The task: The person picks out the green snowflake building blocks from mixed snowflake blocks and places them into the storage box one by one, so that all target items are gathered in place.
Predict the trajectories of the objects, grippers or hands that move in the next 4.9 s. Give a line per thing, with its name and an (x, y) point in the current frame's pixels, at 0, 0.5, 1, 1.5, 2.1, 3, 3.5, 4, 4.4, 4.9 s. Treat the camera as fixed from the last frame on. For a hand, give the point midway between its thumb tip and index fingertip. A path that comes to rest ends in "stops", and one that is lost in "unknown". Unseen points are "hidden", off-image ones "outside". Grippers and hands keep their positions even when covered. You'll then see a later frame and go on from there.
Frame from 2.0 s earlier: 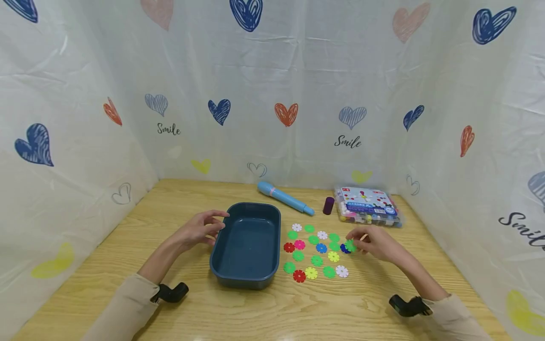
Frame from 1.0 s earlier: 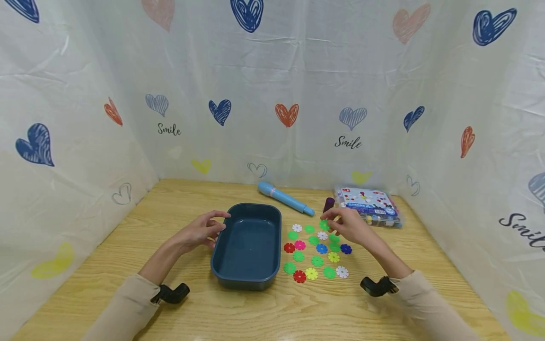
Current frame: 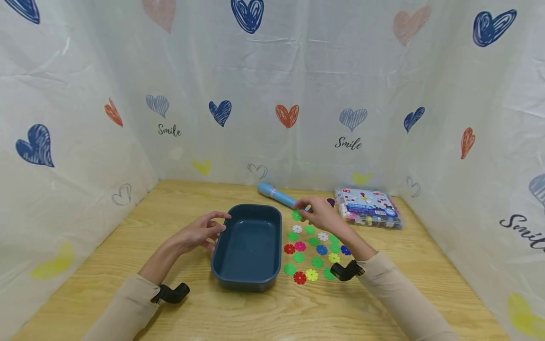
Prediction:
green snowflake block: (297, 215) (280, 211) (265, 211) (250, 212) (243, 221) (241, 225) stops
right hand: (294, 213) (277, 208) (262, 207) (246, 209) (240, 218) (239, 222) (240, 219) (275, 209) (313, 227) (338, 238)

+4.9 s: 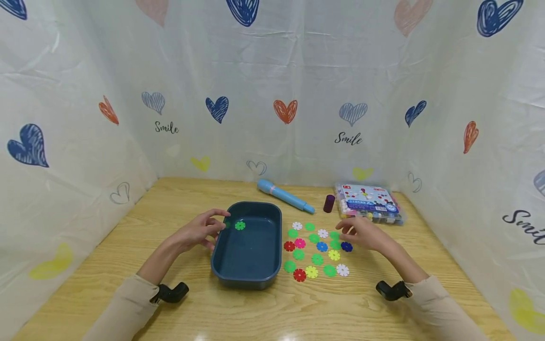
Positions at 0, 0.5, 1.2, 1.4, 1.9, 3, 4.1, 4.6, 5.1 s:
green snowflake block: (335, 236) (335, 236) (335, 236) (335, 236) (335, 236) (334, 236) (334, 234) (331, 227) (318, 216)
right hand: (337, 235) (335, 234) (332, 236) (332, 236) (331, 236) (332, 238) (334, 235) (330, 225) (316, 213)

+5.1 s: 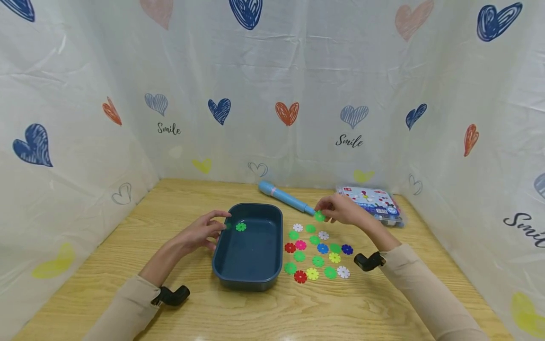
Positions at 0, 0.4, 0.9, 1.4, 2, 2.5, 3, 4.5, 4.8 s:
green snowflake block: (319, 217) (303, 209) (280, 207) (256, 216) (245, 226) (240, 234) stops
right hand: (317, 215) (300, 208) (275, 205) (251, 212) (242, 223) (237, 231) (236, 229) (328, 237) (334, 245)

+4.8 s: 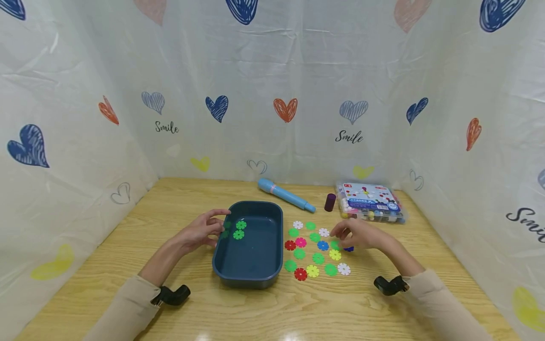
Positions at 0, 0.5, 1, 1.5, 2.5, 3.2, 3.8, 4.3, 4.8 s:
green snowflake block: (335, 244) (335, 244) (336, 244) (337, 243) (338, 238) (333, 226) (319, 222) (293, 218) (262, 220)
right hand: (334, 243) (334, 247) (335, 246) (336, 245) (335, 237) (329, 225) (313, 223) (286, 217) (255, 218)

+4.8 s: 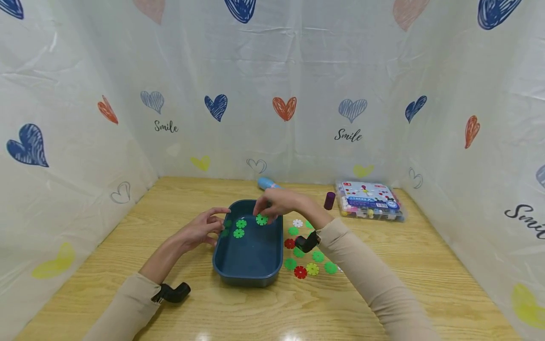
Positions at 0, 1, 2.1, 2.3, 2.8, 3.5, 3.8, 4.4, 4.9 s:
green snowflake block: (261, 219) (239, 236) (236, 242) stops
right hand: (255, 217) (232, 232) (241, 221) (252, 215) (299, 219) (331, 261) (330, 269) stops

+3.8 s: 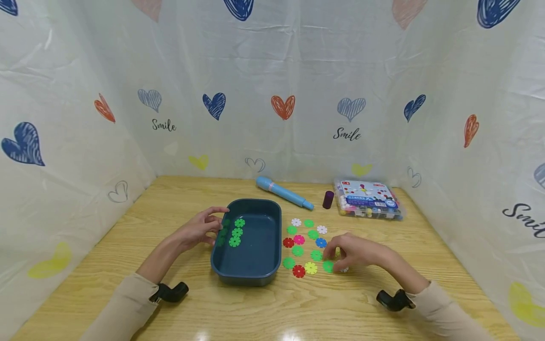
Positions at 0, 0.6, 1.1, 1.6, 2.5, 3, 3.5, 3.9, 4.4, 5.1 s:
green snowflake block: (329, 267) (328, 265) (330, 264) (333, 261) (312, 232) (292, 221) (273, 218) (258, 222) (245, 227) (236, 240)
right hand: (328, 268) (327, 269) (329, 266) (329, 259) (308, 230) (288, 219) (267, 216) (253, 220) (239, 225) (230, 237)

